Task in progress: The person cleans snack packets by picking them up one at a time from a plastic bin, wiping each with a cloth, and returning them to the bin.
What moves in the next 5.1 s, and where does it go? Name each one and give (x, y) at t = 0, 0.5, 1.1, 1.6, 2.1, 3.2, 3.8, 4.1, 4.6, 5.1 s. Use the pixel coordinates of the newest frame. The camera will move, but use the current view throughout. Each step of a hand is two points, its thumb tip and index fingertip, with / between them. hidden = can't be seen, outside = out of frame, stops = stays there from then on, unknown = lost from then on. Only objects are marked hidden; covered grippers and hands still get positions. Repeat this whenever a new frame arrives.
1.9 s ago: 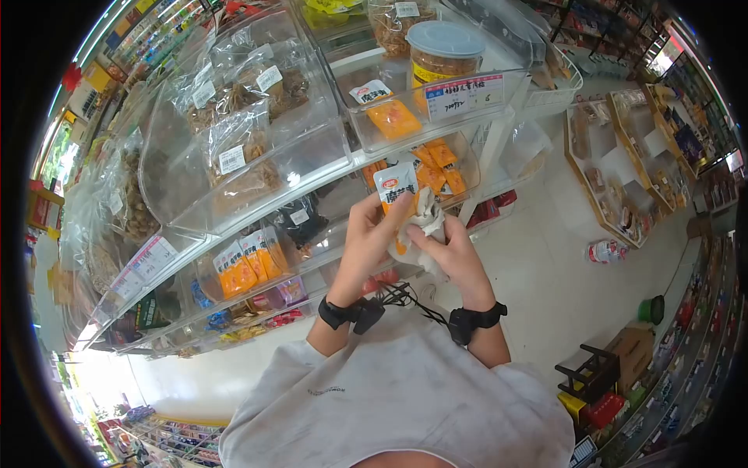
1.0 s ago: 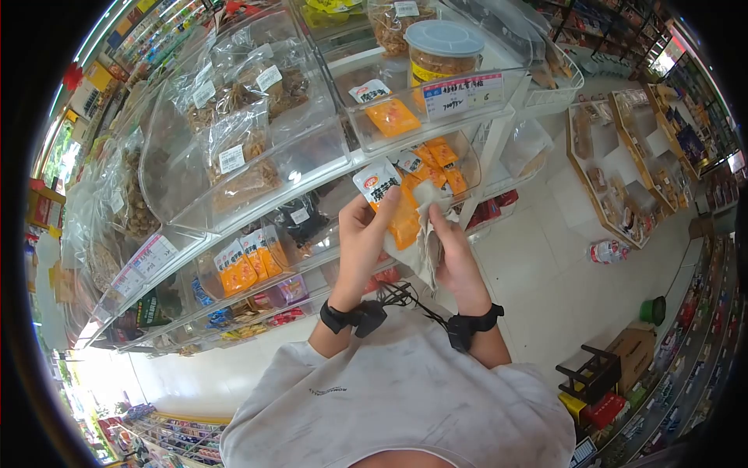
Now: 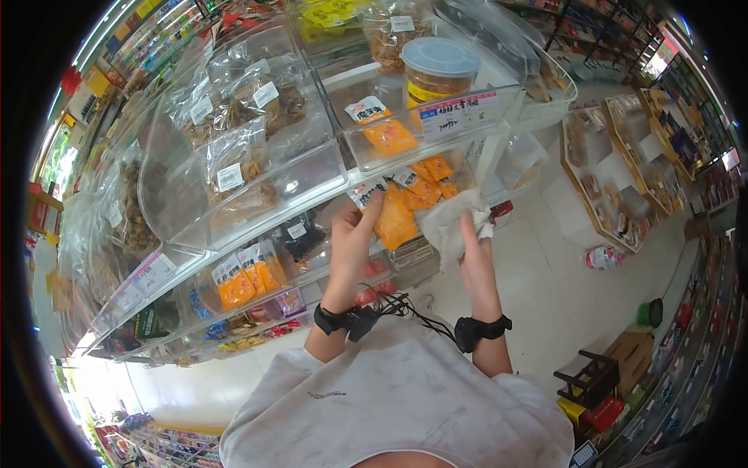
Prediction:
white cloth: (451, 222) (423, 217) (392, 229) (335, 229) (299, 256) (454, 232) (506, 235) (486, 228) (476, 209) (434, 214)
orange and white snack packet: (386, 212) (403, 216) (359, 229) (307, 241) (254, 262) hidden hidden hidden hidden hidden
orange and white snack packet: hidden hidden hidden hidden hidden hidden (402, 181) (419, 183) (444, 194) (417, 234)
left hand: (378, 197)/(385, 192) (399, 201)/(407, 200) (346, 225)/(352, 219) (305, 254)/(307, 253) (251, 268)/(254, 271) (376, 213)/(386, 206) (421, 194)/(405, 181) (419, 188)/(411, 175) (435, 222)/(432, 216) (417, 258)/(418, 251)
right hand: (467, 213)/(460, 205) (422, 231)/(425, 209) (374, 234)/(376, 221) (317, 242)/(320, 231) (289, 261)/(296, 244) (458, 223)/(457, 212) (513, 225)/(513, 214) (500, 217)/(493, 209) (498, 211)/(462, 190) (435, 205)/(431, 197)

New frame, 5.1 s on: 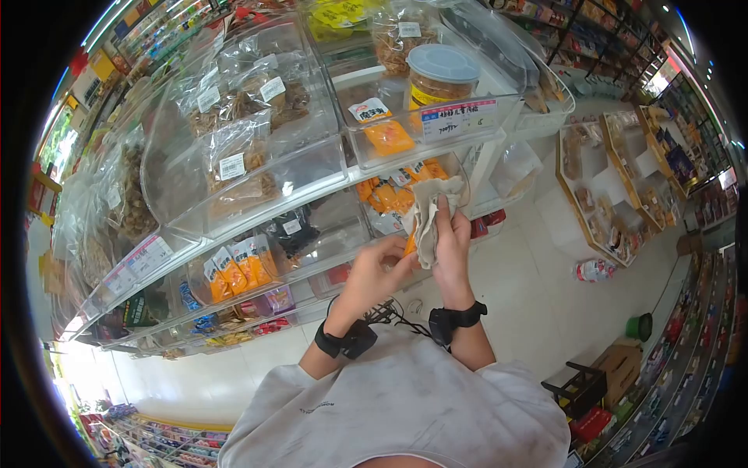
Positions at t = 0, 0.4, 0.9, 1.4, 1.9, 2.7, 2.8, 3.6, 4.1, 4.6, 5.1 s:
white cloth: (429, 215) (409, 222) (431, 213) (403, 250) (426, 224) (374, 232) (352, 239) (285, 267) (342, 248) (387, 241) (467, 229)
orange and white snack packet: (411, 234) (413, 234) (415, 234) (378, 245) (406, 211) (342, 243) (323, 246) (239, 273) (219, 275) hidden hidden
left hand: (410, 257)/(412, 250) (409, 268)/(406, 260) (390, 245)/(390, 242) (358, 217)/(363, 218) (377, 218)/(378, 215) (339, 233)/(354, 237) (313, 233)/(333, 233) (205, 256)/(234, 250) (227, 269)/(215, 267) (225, 266)/(224, 265) (366, 230)/(382, 210)
right hand: (430, 206)/(427, 199) (415, 204)/(413, 202) (420, 213)/(413, 212) (394, 245)/(387, 242) (411, 228)/(411, 217) (360, 233)/(361, 227) (339, 241)/(340, 238) (275, 268)/(278, 258) (329, 240)/(338, 228) (379, 226)/(384, 212) (467, 212)/(461, 207)

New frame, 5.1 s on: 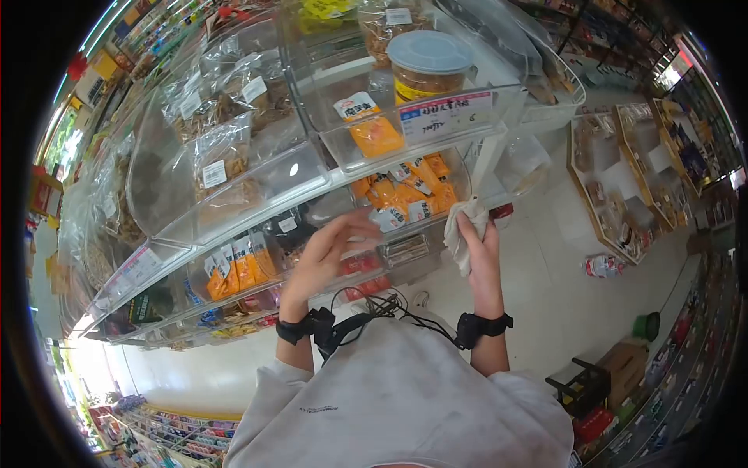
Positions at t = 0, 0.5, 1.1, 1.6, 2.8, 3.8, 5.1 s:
white cloth: (463, 232) (506, 242) (479, 236) (441, 221) (410, 217) (422, 221) (412, 227)
orange and white snack packet: hidden hidden (394, 191) (401, 222) (385, 216) (395, 219) (389, 246)
left hand: (352, 236)/(369, 214) (397, 209)/(392, 196) (410, 203)/(403, 192) (399, 242)/(393, 205) (374, 227)/(377, 220) (379, 227)/(374, 204) (386, 247)/(383, 237)
right hand: (462, 215)/(458, 208) (507, 231)/(501, 226) (490, 223)/(481, 217) (432, 210)/(426, 203) (438, 221)/(410, 199) (439, 206)/(431, 197) (422, 214)/(415, 202)

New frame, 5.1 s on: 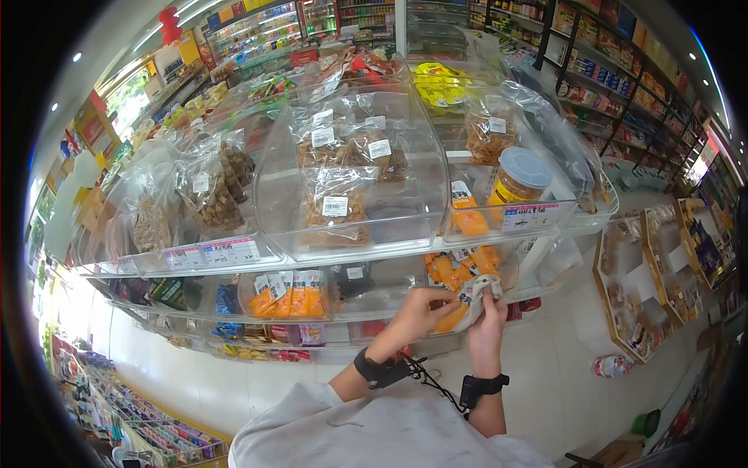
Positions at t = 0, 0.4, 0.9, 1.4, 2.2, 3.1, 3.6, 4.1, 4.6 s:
white cloth: (477, 296) (446, 310) (447, 303) (417, 304) (411, 305) (480, 308) (533, 332) (528, 311) (520, 320)
orange and white snack packet: (457, 308) (442, 283) (431, 278) (382, 284) (387, 289) hidden hidden hidden hidden
orange and white snack packet: hidden hidden hidden hidden hidden hidden (447, 267) (491, 265) (506, 329)
left hand: (457, 307)/(454, 299) (438, 288)/(435, 278) (427, 280)/(426, 284) (390, 282)/(397, 278) (387, 287)/(389, 286) (364, 282)/(372, 281) (462, 283)/(457, 278) (481, 282)/(482, 270) (503, 350)/(503, 299)
right hand: (488, 287)/(483, 278) (444, 299)/(441, 289) (437, 299)/(438, 293) (417, 306)/(415, 291) (399, 304)/(401, 303) (490, 293)/(481, 293) (546, 320)/(534, 320) (546, 310)/(528, 303) (522, 309)/(511, 312)

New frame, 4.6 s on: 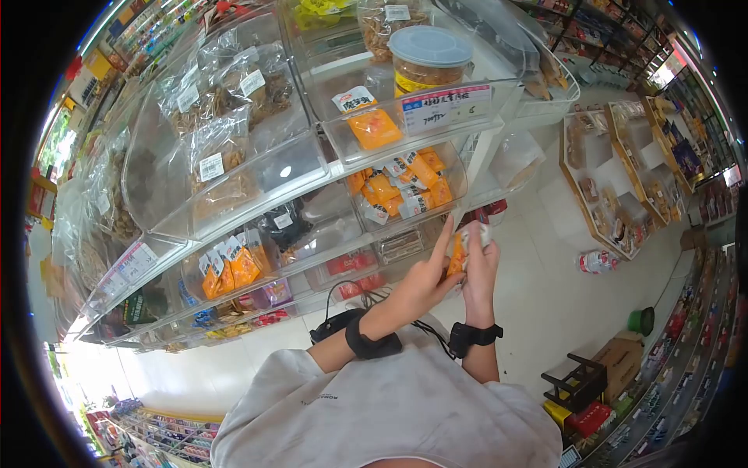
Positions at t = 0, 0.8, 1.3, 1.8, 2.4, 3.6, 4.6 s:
white cloth: (475, 238) (442, 229) (382, 234) (409, 220) (441, 212) (421, 242) (351, 250)
orange and white snack packet: (458, 253) (423, 226) (407, 239) (392, 250) (413, 248) (385, 222) (314, 236)
left hand: (459, 279)/(445, 218) (425, 254)/(408, 206) (348, 196)/(393, 203) (395, 232)/(398, 214) (405, 247)/(400, 251) (373, 234)/(380, 256) (316, 233)/(344, 233)
right hand: (474, 225)/(462, 229) (433, 213)/(429, 212) (374, 240)/(370, 220) (404, 214)/(398, 210) (438, 192)/(442, 187) (428, 207)/(408, 198) (334, 247)/(331, 225)

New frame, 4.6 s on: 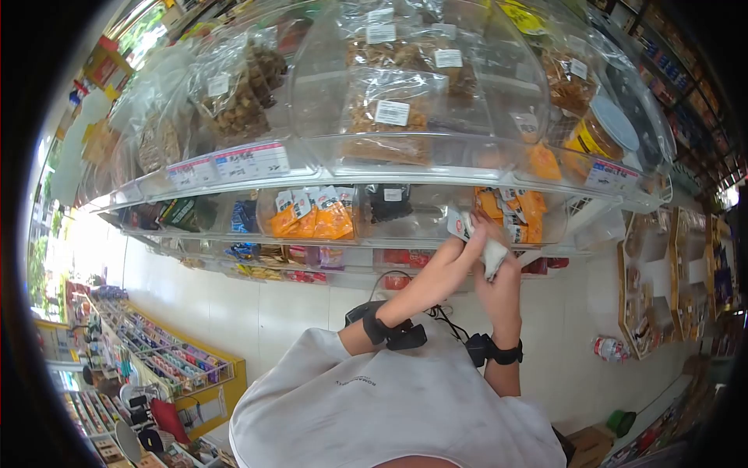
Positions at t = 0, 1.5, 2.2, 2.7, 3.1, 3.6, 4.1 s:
white cloth: (491, 254) (473, 256) (550, 282) (574, 295) (566, 283) (553, 284) (537, 261)
orange and white snack packet: (463, 227) (289, 207) hidden hidden hidden hidden hidden
orange and white snack packet: hidden hidden hidden hidden hidden (515, 212) (510, 250)
left hand: (479, 227)/(486, 237) (292, 212)/(287, 204) (512, 224)/(513, 211) (500, 212)/(499, 198) (505, 215)/(501, 205) (517, 213)/(514, 205) (508, 237)/(506, 229)
right hand: (476, 245)/(480, 224) (470, 238)/(465, 237) (558, 269)/(550, 265) (583, 284)/(574, 279) (591, 274)/(572, 265) (586, 279)/(566, 263) (535, 250)/(534, 241)

